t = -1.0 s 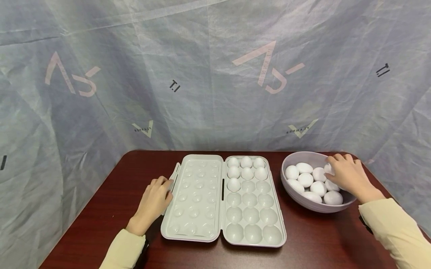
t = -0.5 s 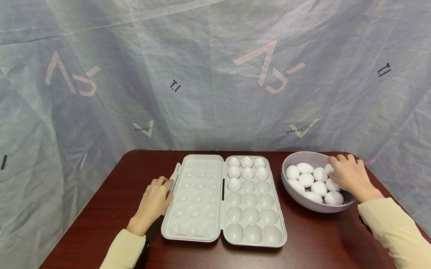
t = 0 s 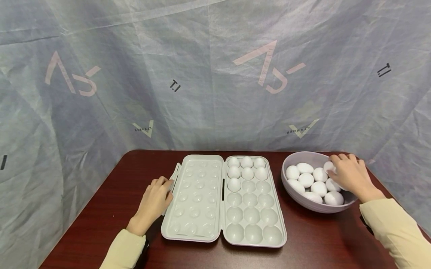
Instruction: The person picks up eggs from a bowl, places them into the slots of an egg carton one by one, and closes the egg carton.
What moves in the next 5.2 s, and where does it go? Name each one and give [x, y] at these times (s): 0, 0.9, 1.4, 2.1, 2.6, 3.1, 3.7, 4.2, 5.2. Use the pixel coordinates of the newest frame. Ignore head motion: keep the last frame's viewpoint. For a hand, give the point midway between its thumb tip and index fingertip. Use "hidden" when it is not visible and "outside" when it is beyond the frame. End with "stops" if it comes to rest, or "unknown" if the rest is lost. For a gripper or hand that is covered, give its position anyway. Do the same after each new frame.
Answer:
white egg: [330, 168] [323, 163] [304, 162] [270, 171] [256, 178] [249, 184] stops
right hand: [331, 166] [324, 161] [304, 161] [269, 168] [255, 177] [248, 183] [247, 185] [247, 184] [280, 173]

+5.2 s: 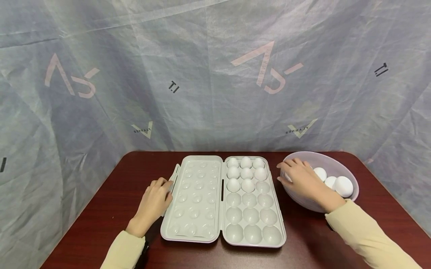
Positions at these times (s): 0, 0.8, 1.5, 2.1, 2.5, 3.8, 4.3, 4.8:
white egg: [343, 187] [343, 186] [342, 186] [342, 185] [340, 181] [289, 171] [271, 178] [263, 185]
right hand: [279, 173] [325, 175] [338, 181] [338, 182] [336, 178] [288, 170] [269, 177] [262, 183]

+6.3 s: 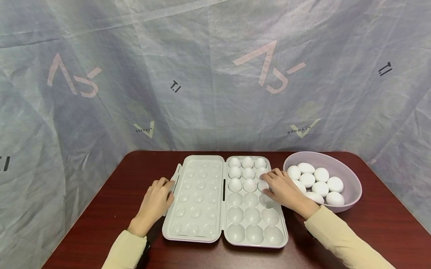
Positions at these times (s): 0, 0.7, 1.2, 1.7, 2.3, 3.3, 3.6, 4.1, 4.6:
white egg: [298, 187] [298, 187] [298, 187] [298, 187] [298, 187] [295, 184] [296, 183] [296, 177] [291, 168]
right hand: [263, 185] [265, 182] [279, 173] [295, 176] [296, 184] [295, 184] [295, 181] [295, 177] [293, 168]

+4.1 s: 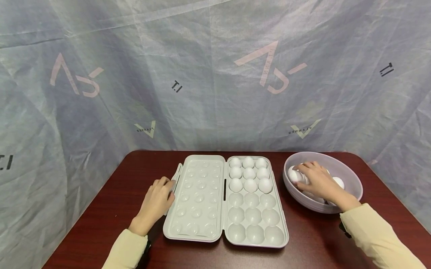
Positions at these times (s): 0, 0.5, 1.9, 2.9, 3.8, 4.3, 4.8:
white egg: [296, 177] [292, 168] [247, 188] [236, 198] stops
right hand: [296, 177] [294, 168] [247, 189] [236, 198] [235, 199] [236, 198] [251, 184]

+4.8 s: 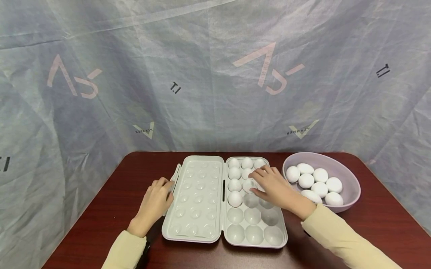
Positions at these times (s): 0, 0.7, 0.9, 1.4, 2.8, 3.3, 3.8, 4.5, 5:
white egg: [292, 174] [292, 174] [292, 174] [292, 175] [292, 175] [291, 174] [292, 172] [290, 166] [276, 170]
right hand: [250, 185] [288, 171] [293, 172] [293, 175] [292, 176] [292, 175] [292, 171] [292, 166] [277, 169]

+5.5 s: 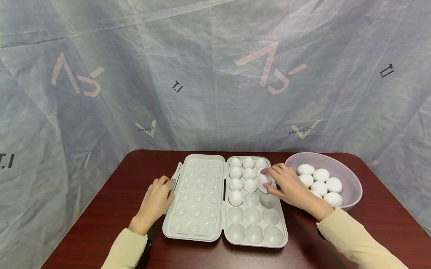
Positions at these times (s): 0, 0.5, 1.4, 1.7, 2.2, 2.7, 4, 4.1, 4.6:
white egg: [264, 181] [255, 191] [251, 198] stops
right hand: [263, 179] [255, 189] [250, 197] [250, 198] [250, 198] [254, 192] [301, 177] [302, 179] [302, 183]

